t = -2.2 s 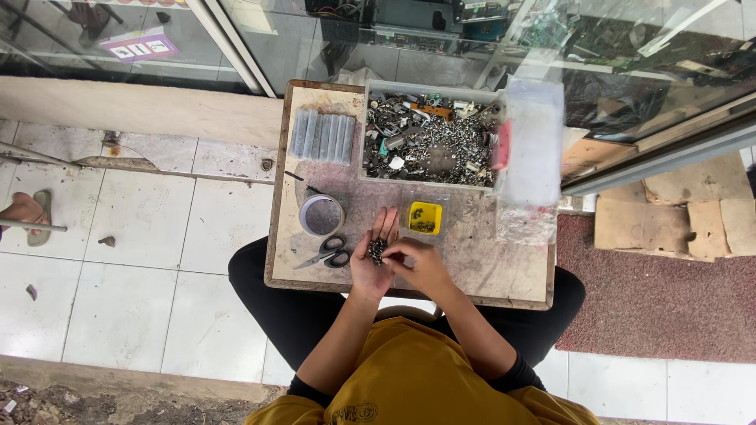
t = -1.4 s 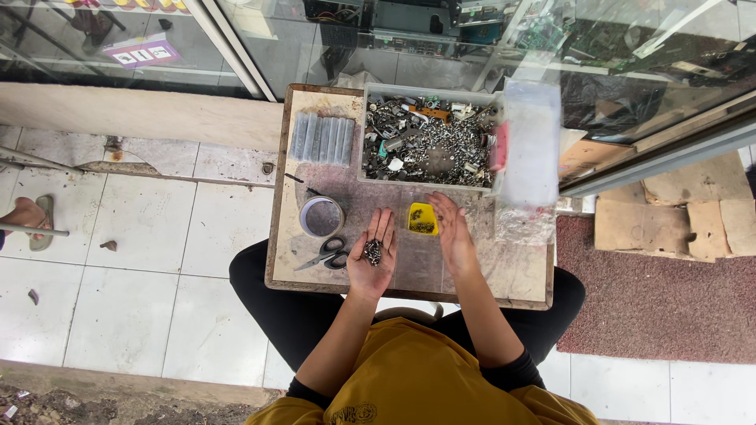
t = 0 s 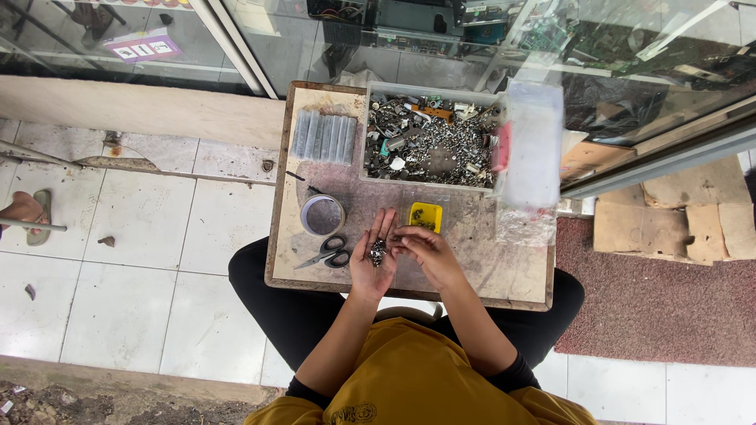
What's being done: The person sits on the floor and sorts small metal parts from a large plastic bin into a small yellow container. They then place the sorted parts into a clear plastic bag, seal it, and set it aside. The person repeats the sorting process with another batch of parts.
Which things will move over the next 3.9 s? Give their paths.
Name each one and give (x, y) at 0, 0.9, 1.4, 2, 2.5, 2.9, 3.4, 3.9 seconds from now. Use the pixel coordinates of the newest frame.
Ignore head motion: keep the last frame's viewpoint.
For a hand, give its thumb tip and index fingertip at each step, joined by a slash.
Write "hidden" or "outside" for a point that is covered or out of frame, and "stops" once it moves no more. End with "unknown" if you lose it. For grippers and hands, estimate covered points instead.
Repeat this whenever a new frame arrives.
right hand: (401, 239)/(395, 230) (475, 173)/(470, 161) (396, 240)/(396, 234) (401, 245)/(399, 239) (421, 228)/(413, 218) (462, 207)/(434, 192) (389, 255)/(390, 246) (416, 240)/(410, 237)

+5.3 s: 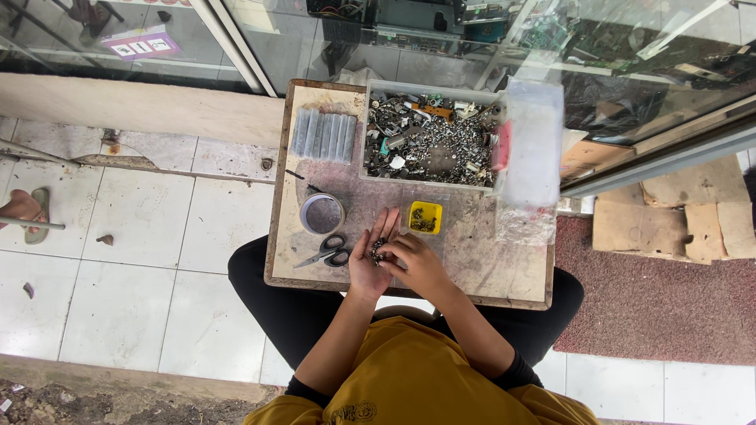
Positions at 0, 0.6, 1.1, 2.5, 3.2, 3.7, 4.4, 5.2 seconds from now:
right hand: (382, 260)/(381, 250) (385, 259)/(382, 251) (392, 255)/(392, 247) (380, 261)/(380, 255) (452, 211)/(438, 197) (386, 256)/(382, 252) (435, 208)/(435, 199) (384, 260)/(383, 254)

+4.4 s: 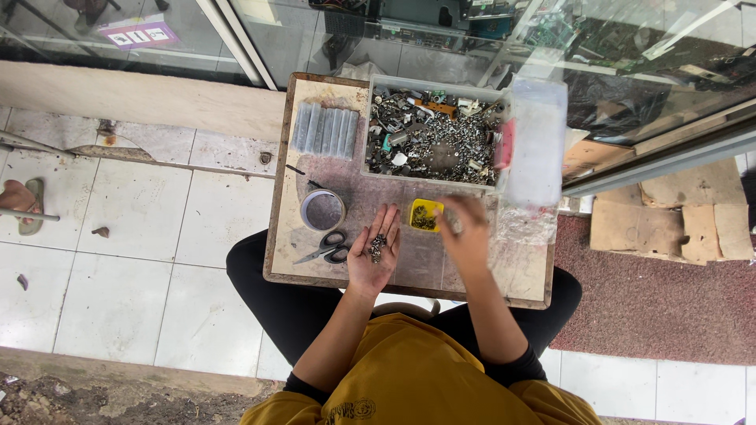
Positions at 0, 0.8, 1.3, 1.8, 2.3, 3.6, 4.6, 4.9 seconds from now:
right hand: (437, 208)/(437, 198) (384, 259)/(384, 253) (469, 203)/(442, 197) (431, 217)/(415, 217) (381, 251)/(382, 243) (467, 202)/(435, 192) (387, 244)/(390, 242) (381, 254)/(380, 246)

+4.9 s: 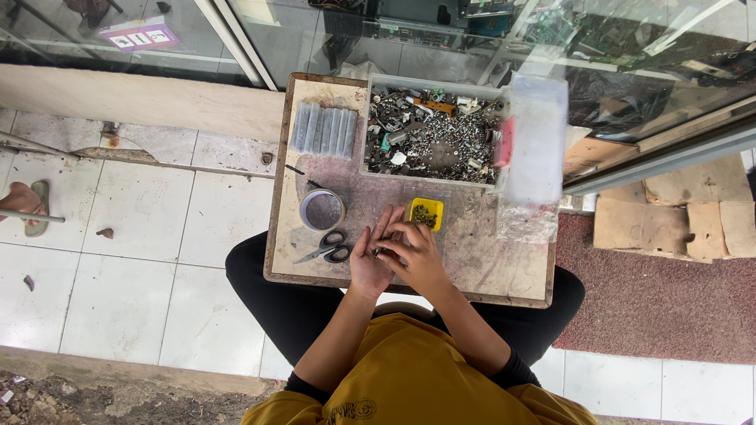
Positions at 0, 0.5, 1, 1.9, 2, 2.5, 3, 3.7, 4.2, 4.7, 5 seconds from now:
left hand: (368, 230)/(392, 207) (366, 229)/(389, 206) (364, 227)/(389, 205) (365, 231)/(387, 207) (364, 230)/(388, 207) (364, 230)/(388, 208) (361, 229)/(388, 207) (356, 227)/(383, 206) (392, 178)/(412, 196) (458, 147)/(461, 122) (431, 245)/(429, 240)
right hand: (380, 253)/(379, 244) (394, 247)/(394, 237) (472, 208)/(450, 189) (380, 253)/(381, 246) (381, 254)/(382, 248) (386, 254)/(390, 250) (400, 249)/(400, 244) (450, 207)/(434, 197) (473, 212)/(447, 205) (473, 228)/(458, 231) (444, 235)/(444, 222)

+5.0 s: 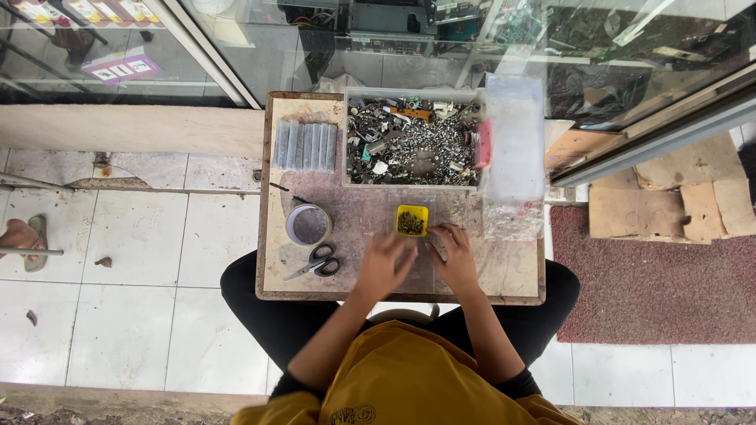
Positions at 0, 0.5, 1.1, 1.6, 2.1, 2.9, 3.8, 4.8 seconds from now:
small yellow container: (411, 221) (418, 221) (456, 213) (456, 213) (456, 213) (429, 264) (428, 257) (417, 249)
clear plastic bag: (417, 248) (395, 243) (403, 227) (400, 225) (392, 226) (396, 220) (392, 220) (386, 216)
left hand: (417, 252)/(415, 248) (405, 294)/(409, 275) (395, 248)/(397, 243) (386, 265)/(393, 258) (396, 262)/(404, 255) (400, 249)/(409, 239) (406, 253)/(416, 237) (409, 243)/(414, 226)
right hand: (430, 241)/(428, 229) (416, 235)/(429, 206) (399, 266)/(401, 248) (405, 259)/(405, 258) (419, 260)/(407, 244) (421, 287)/(432, 236) (420, 271)/(431, 227) (419, 263)/(410, 211)

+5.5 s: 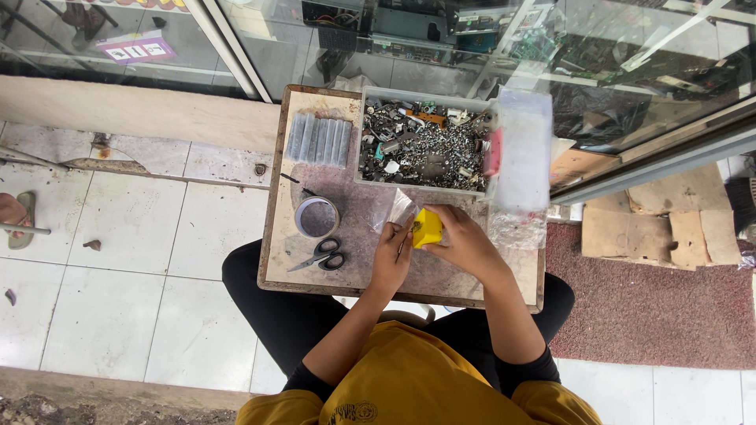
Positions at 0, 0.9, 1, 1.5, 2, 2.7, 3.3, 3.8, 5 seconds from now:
small yellow container: (428, 228) (462, 227) stops
clear plastic bag: (396, 215) (400, 219) (398, 219) (395, 242) (406, 206) (405, 217) (410, 236) (416, 243) (418, 232)
left hand: (408, 233)/(414, 216) (392, 233)/(398, 216) (392, 232)/(397, 216) (405, 276)/(385, 222) (406, 237)/(402, 251) (403, 243)/(404, 236) (395, 242)/(398, 239) stops
right hand: (428, 246)/(426, 205) (456, 245)/(477, 216) (450, 242)/(478, 211) (411, 243)/(405, 241) (427, 230)/(422, 226) (424, 247)/(420, 241) (427, 239)/(421, 239) (430, 235)/(425, 239) (426, 244)/(423, 237)

